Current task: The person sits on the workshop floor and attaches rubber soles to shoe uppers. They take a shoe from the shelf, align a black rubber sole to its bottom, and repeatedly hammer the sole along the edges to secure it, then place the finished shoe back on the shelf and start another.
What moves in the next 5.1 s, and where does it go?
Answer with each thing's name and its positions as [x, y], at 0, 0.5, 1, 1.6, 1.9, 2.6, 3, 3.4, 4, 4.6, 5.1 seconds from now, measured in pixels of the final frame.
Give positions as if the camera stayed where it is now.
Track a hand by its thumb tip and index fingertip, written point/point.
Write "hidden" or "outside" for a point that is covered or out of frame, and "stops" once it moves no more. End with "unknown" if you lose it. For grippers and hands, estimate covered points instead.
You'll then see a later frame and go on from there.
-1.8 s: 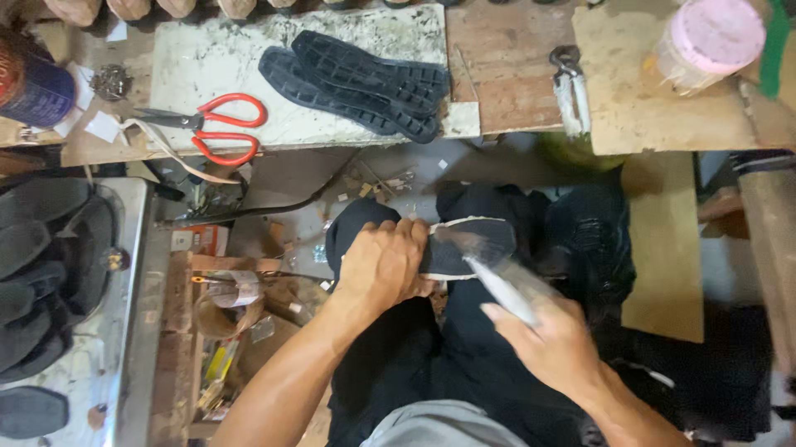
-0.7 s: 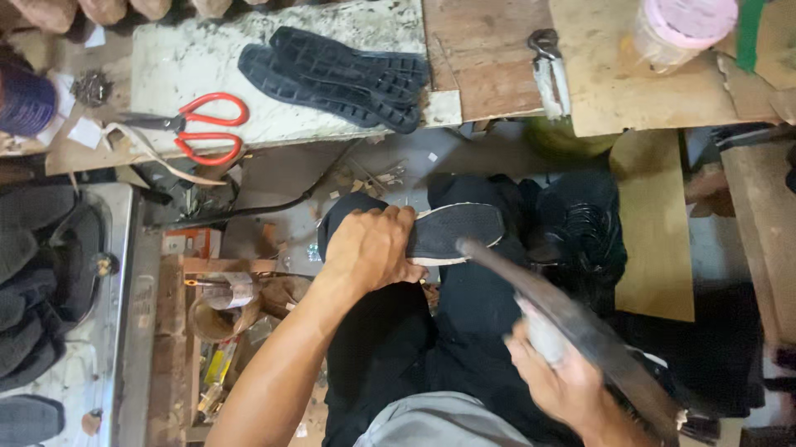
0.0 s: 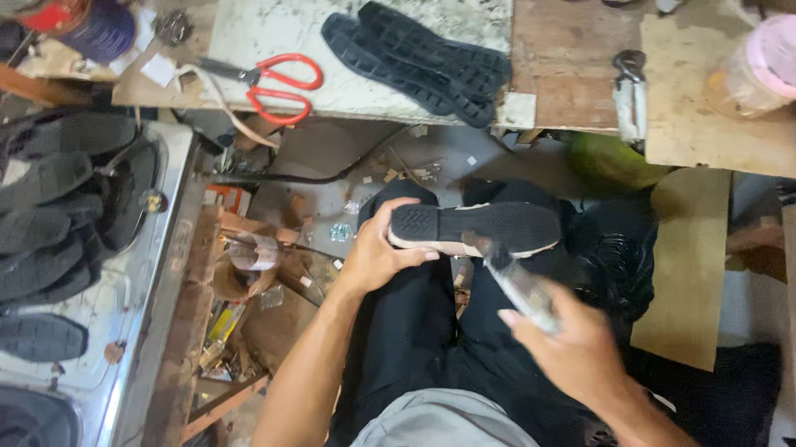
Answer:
hammer with white-wrapped handle: [516, 283] [476, 277] [547, 244] [585, 104] [571, 95] [650, 379] [591, 346] [569, 307] [611, 308] [595, 95] [601, 101]
beige shoe with gold buckle: [473, 231] [473, 229] [461, 231] [466, 235] [465, 238] [481, 243] [479, 246] [475, 245] [471, 243] [449, 264] [455, 216]
left hand: [432, 259]/[418, 204] [423, 257]/[413, 207] [429, 246]/[416, 195] [428, 249]/[415, 212] [424, 253]/[411, 216] [448, 259]/[459, 209] [443, 272]/[458, 212] [436, 283]/[459, 217] [431, 279]/[454, 214] [434, 307]/[444, 259] [444, 262]/[446, 224]
right hand: [521, 323]/[533, 296] [482, 323]/[480, 305] [532, 278]/[543, 262] [582, 139]/[599, 97] [571, 128]/[584, 92] [564, 353]/[565, 319] [557, 348]/[563, 325] [561, 342]/[567, 327] [582, 319]/[600, 293] [599, 136]/[614, 97] [477, 275]/[476, 214]

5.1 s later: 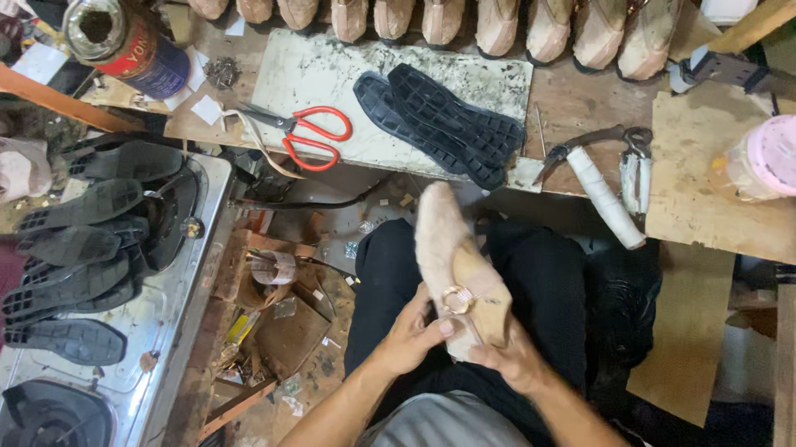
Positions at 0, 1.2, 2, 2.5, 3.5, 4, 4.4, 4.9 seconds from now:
beige shoe with gold buckle: [460, 276] [434, 343] [443, 276] hidden hidden hidden hidden hidden
beige shoe with gold buckle: hidden hidden outside outside outside outside [465, 217] [450, 357]
left hand: [446, 321]/[452, 280] [396, 298]/[410, 273] [378, 230]/[427, 218] [429, 260]/[433, 248] [421, 256]/[425, 247] [429, 257]/[434, 246] [419, 259]/[416, 218] [438, 337]/[446, 287]
right hand: [475, 338]/[480, 277] [474, 407]/[480, 350] [481, 319]/[494, 263] outside unknown

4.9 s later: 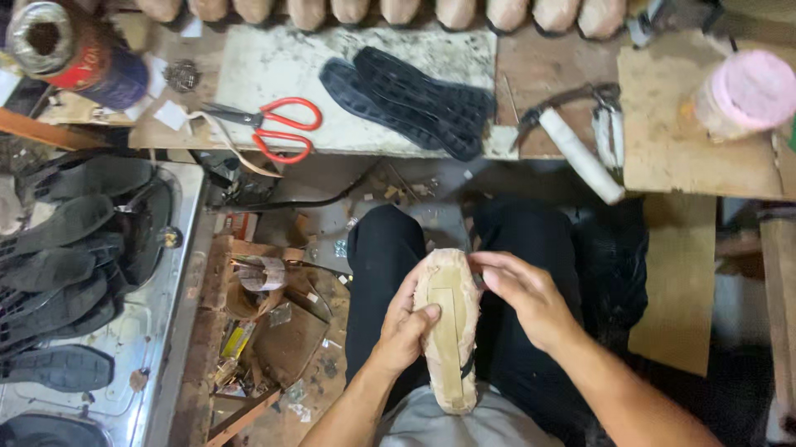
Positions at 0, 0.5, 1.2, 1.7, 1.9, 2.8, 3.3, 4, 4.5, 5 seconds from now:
beige shoe with gold buckle: [449, 329] [457, 341] [437, 336] [434, 317] [430, 296] hidden hidden [419, 230] [443, 258] [448, 312]
black rubber sole: hidden hidden hidden hidden hidden hidden hidden [231, 22] [334, 65] [546, 289]
black rubber sole: hidden hidden hidden hidden hidden hidden hidden [225, 21] [295, 99] [295, 99]
left hand: [434, 307]/[436, 258] [448, 336]/[452, 275] [415, 266]/[440, 258] [405, 247]/[440, 244] [406, 245]/[436, 234] unknown
right hand: [490, 278]/[474, 262] [489, 279]/[460, 283] [476, 236]/[466, 227] [412, 109]/[414, 81] [395, 90]/[394, 58] unknown

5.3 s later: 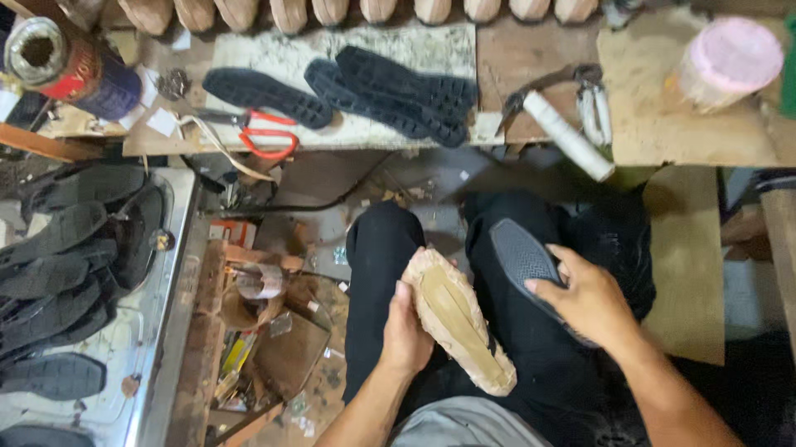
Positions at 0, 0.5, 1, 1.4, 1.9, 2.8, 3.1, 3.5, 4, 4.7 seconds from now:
beige shoe with gold buckle: [458, 320] [438, 327] [439, 336] [442, 352] [442, 369] [445, 383] [453, 385] [447, 355] [462, 310] [460, 311]
black rubber sole: [541, 276] [468, 358] [464, 358] [456, 375] [436, 393] [443, 411] [451, 413] [453, 375] [467, 330] [466, 328]
left hand: [398, 280]/[431, 254] [390, 294]/[429, 271] [404, 315]/[434, 279] [415, 335]/[429, 313] [412, 365]/[416, 340] [411, 392]/[402, 372] [435, 403]/[431, 374] [423, 373]/[416, 349] [451, 319]/[441, 289] [467, 307]/[465, 254]
right hand: [533, 283]/[550, 252] [484, 360]/[475, 355] [479, 360]/[472, 357] [474, 384]/[471, 379] [449, 402]/[449, 394] [486, 420]/[493, 409] [484, 418]/[496, 411] [496, 368]/[500, 329] [489, 316]/[490, 292] [487, 321]/[494, 304]

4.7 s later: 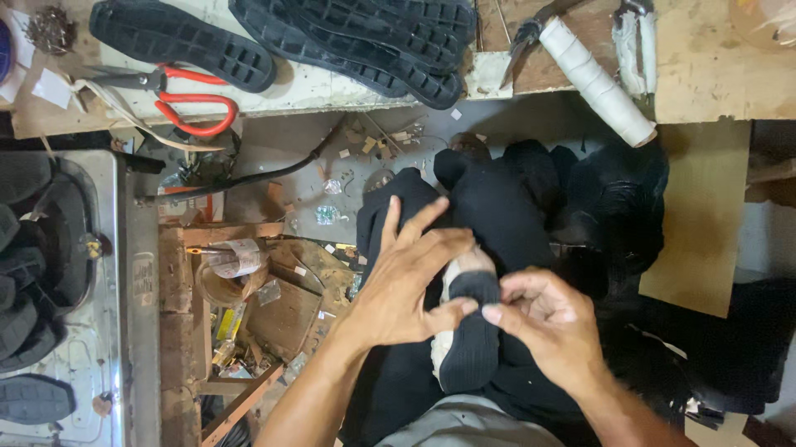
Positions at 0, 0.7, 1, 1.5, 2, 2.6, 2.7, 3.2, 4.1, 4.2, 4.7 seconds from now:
beige shoe with gold buckle: [463, 310] [445, 353] [427, 368] [422, 368] [426, 368] [418, 380] [417, 389] [438, 381] [453, 404] [453, 409] [453, 402]
black rubber sole: [470, 330] [459, 375] [437, 380] [419, 386] [426, 391] [420, 404] [421, 414] [453, 393] [470, 421] [466, 424] [469, 410]
left hand: [471, 313]/[468, 247] [448, 372]/[437, 324] [431, 377]/[425, 350] [415, 402]/[413, 361] [409, 395]/[405, 365] [409, 417]/[401, 387] [407, 432]/[401, 387] [447, 406]/[444, 369] [460, 443]/[460, 387] [458, 446]/[458, 391] [451, 435]/[454, 381]
right hand: [493, 313]/[501, 293] [468, 377]/[477, 351] [445, 382]/[456, 357] [439, 389]/[455, 377] [450, 395]/[472, 380] [445, 394]/[469, 383] [448, 405]/[470, 389] [457, 396]/[468, 387] [489, 418]/[504, 401] [487, 417]/[499, 395] [472, 419]/[471, 378]

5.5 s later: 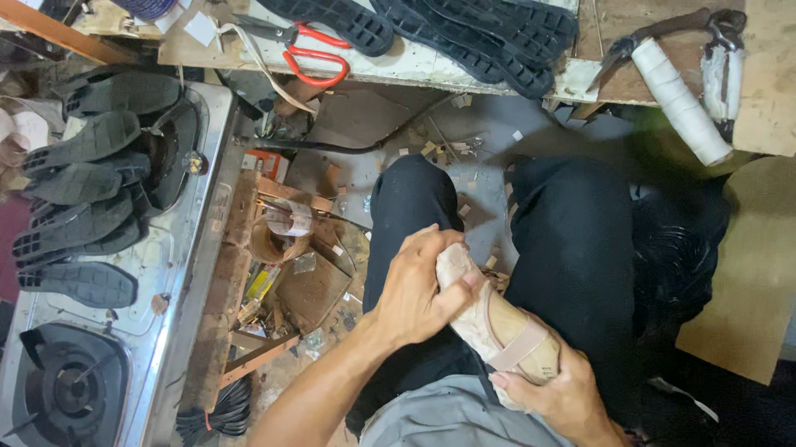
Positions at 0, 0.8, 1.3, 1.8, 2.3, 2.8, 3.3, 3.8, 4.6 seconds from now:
hammer with white-wrapped handle: [674, 89] [687, 88] [597, 367] [587, 373] [576, 332] [572, 300] [631, 397] outside outside
beige shoe with gold buckle: [498, 329] [465, 359] [470, 361] [483, 339] [484, 334] [485, 327] [515, 342] [524, 444] [567, 389]
black rubber sole: hidden [485, 357] [499, 361] [516, 340] [518, 344] [516, 329] [538, 339] outside hidden
left hand: [474, 283]/[462, 236] [446, 259]/[472, 250] [479, 260]/[486, 256] [509, 256]/[505, 251] [523, 274]/[505, 248] [531, 297]/[515, 238] [532, 376]/[539, 301] outside/[577, 414] outside/[558, 425]
right hand: [499, 380]/[520, 321] [661, 93]/[696, 39] [578, 334]/[567, 303] [545, 361]/[548, 344] [544, 320]/[539, 312] [552, 276]/[537, 275] [585, 395]/[571, 353] outside/[584, 430] [629, 437]/[649, 379]

